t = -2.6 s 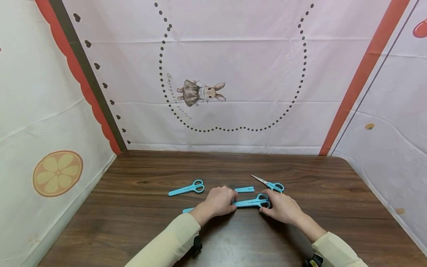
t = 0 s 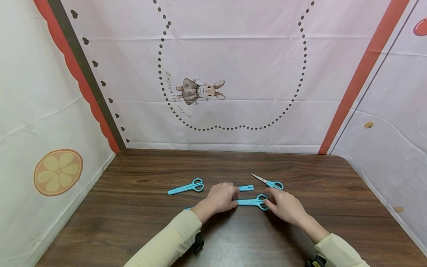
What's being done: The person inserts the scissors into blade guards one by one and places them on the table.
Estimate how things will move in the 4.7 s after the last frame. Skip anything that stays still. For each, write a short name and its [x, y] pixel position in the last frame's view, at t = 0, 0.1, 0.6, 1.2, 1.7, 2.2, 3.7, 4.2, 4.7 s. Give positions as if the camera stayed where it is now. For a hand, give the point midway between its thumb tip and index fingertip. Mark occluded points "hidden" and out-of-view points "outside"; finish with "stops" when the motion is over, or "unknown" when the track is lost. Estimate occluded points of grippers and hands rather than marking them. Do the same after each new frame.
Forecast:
left hand: [235, 202] [235, 200] [237, 195] [240, 191] [240, 189] [241, 188] [238, 191] stops
right hand: [261, 197] [263, 196] [263, 190] [267, 186] [269, 184] [272, 183] [272, 187] stops

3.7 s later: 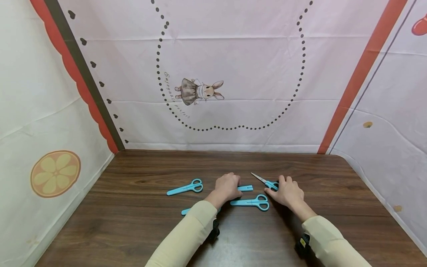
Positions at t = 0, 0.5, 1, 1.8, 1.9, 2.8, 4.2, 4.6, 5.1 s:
blue-handled scissors: [268, 183] [268, 183] [268, 183] [268, 183] [268, 183] [268, 182] [262, 181] [258, 181] [254, 182]
blue blade guard: [244, 188] [244, 188] [245, 189] [243, 188] [243, 188] [243, 188] [230, 191] [224, 189] [218, 189]
left hand: [237, 192] [237, 192] [237, 191] [234, 190] [235, 191] [237, 188] [224, 191] [218, 190] [212, 190]
right hand: [272, 187] [273, 186] [274, 187] [274, 187] [274, 187] [276, 186] [267, 182] [263, 182] [259, 183]

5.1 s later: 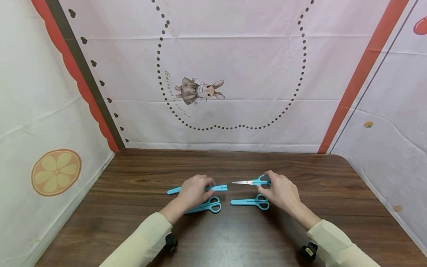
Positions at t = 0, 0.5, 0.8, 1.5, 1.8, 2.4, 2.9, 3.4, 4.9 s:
blue-handled scissors: [254, 182] [250, 183] [248, 185] [245, 187] [244, 188] [243, 189] [241, 189] [240, 189] [238, 190]
right hand: [259, 182] [255, 183] [253, 184] [249, 186] [249, 187] [247, 188] [246, 188] [245, 188] [241, 189]

